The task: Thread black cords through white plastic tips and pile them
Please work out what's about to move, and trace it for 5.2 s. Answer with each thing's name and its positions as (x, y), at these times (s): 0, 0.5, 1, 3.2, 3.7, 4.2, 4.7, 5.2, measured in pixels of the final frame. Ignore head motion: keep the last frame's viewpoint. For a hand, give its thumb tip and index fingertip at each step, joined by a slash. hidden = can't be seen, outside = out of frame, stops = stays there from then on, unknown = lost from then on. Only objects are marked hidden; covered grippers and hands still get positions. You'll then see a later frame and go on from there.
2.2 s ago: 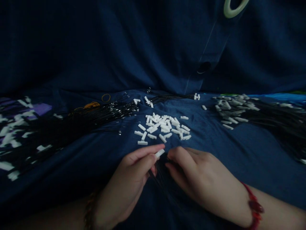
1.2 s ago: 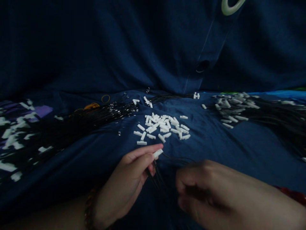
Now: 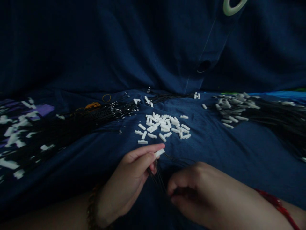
small bunch of black cords: (162, 183) (161, 181) (165, 182) (166, 185) (162, 186) (162, 186) (163, 188) (163, 190)
left hand: (158, 151)/(163, 146) (157, 151)/(162, 145) (156, 151)/(162, 144) (158, 152)/(164, 147) (155, 152)/(162, 145) (156, 152)/(162, 145) (158, 153)/(163, 147) (159, 158)/(165, 150)
right hand: (183, 200)/(173, 213) (179, 184)/(179, 195) (200, 195)/(201, 204) (190, 160)/(181, 164) (171, 166)/(174, 175) (171, 166)/(175, 176) (170, 166)/(175, 175) (171, 164)/(173, 171)

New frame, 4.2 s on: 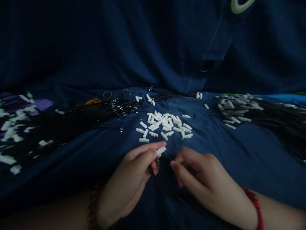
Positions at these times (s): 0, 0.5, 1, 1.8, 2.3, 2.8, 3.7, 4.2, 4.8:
white plastic tip: (161, 151) (163, 152) (164, 155) stops
small bunch of black cords: (164, 185) (166, 187) (166, 189) (162, 193) (179, 193) (181, 192) (165, 188) stops
left hand: (158, 150)/(165, 143) (160, 152)/(165, 145) (162, 157)/(167, 148) (163, 155)/(169, 148) (163, 156)/(168, 149) (166, 154)/(170, 149) (160, 153)/(166, 148) (161, 153)/(166, 148) (163, 155)/(167, 148)
right hand: (174, 165)/(178, 175) (173, 165)/(178, 174) (174, 163)/(176, 171) (168, 190)/(163, 187) unknown

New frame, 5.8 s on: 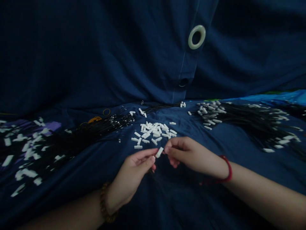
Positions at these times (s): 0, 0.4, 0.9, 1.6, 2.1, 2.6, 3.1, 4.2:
white plastic tip: (160, 152) (193, 112) (179, 125) (161, 157) (164, 155) (162, 159) (161, 157) (161, 160)
white plastic tip: hidden (154, 157) (155, 160) (153, 162) (155, 161) (154, 163) (156, 162) (156, 165)
small bunch of black cords: (169, 178) (190, 169) (183, 167) (165, 179) (166, 182) (167, 182) (167, 180) (167, 183)
left hand: (157, 157)/(159, 150) (158, 158)/(161, 154) (159, 161)/(164, 157) (159, 164)/(156, 156) (159, 163)/(159, 158) (163, 171)/(165, 160) (161, 163)/(166, 159) (162, 166)/(163, 167)
right hand: (166, 151)/(165, 156) (200, 113)/(201, 122) (183, 124)/(184, 128) (163, 155)/(167, 167) (165, 153)/(169, 165) (164, 157)/(168, 168) stops

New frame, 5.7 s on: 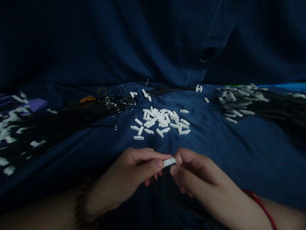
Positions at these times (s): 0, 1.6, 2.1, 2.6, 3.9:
white plastic tip: (169, 162) (161, 154) (158, 149) (161, 154) (162, 152)
small bunch of black cords: (169, 198) (179, 203) (176, 201) (179, 195) (157, 187)
left hand: (166, 161)/(174, 159) (159, 156)/(167, 150) (156, 152)/(163, 146) (159, 157)/(166, 149) (158, 154)/(164, 146)

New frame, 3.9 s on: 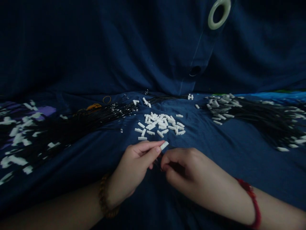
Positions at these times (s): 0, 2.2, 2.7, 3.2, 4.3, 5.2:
white plastic tip: (164, 146) (163, 143) (170, 152) (166, 148) (166, 149) (164, 147)
small bunch of black cords: (162, 171) (188, 173) (197, 182) (189, 169) (194, 152) (180, 165)
left hand: (161, 147)/(165, 142) (161, 146)/(164, 140) (169, 154)/(174, 153) (167, 150)/(171, 151) (167, 150)/(171, 158) (165, 147)/(171, 152)

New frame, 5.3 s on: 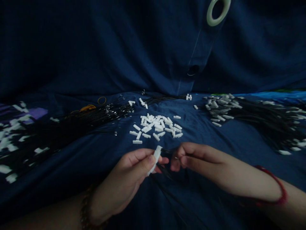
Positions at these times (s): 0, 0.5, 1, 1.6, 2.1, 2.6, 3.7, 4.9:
white plastic tip: (157, 153) (156, 155) (160, 155) (164, 161) (163, 159) (163, 160) (165, 162) (161, 158)
white plastic tip: (151, 170) (150, 171) (151, 174) (153, 177) (152, 175) (153, 176) hidden hidden
small bunch of black cords: (169, 176) (166, 184) (162, 185) (162, 193) (161, 193) (162, 192) (163, 192) (165, 187)
left hand: (159, 156)/(168, 158) (157, 157)/(167, 163) (159, 157)/(165, 163) (162, 161)/(165, 172) (161, 160)/(163, 172) (162, 160)/(164, 170) (163, 163)/(167, 173) (159, 158)/(161, 170)
right hand: (182, 161)/(181, 169) (173, 168)/(176, 177) (180, 169)/(181, 179) (174, 176)/(176, 187) (174, 175)/(174, 187) (174, 176)/(179, 189) (171, 177)/(174, 190) unknown

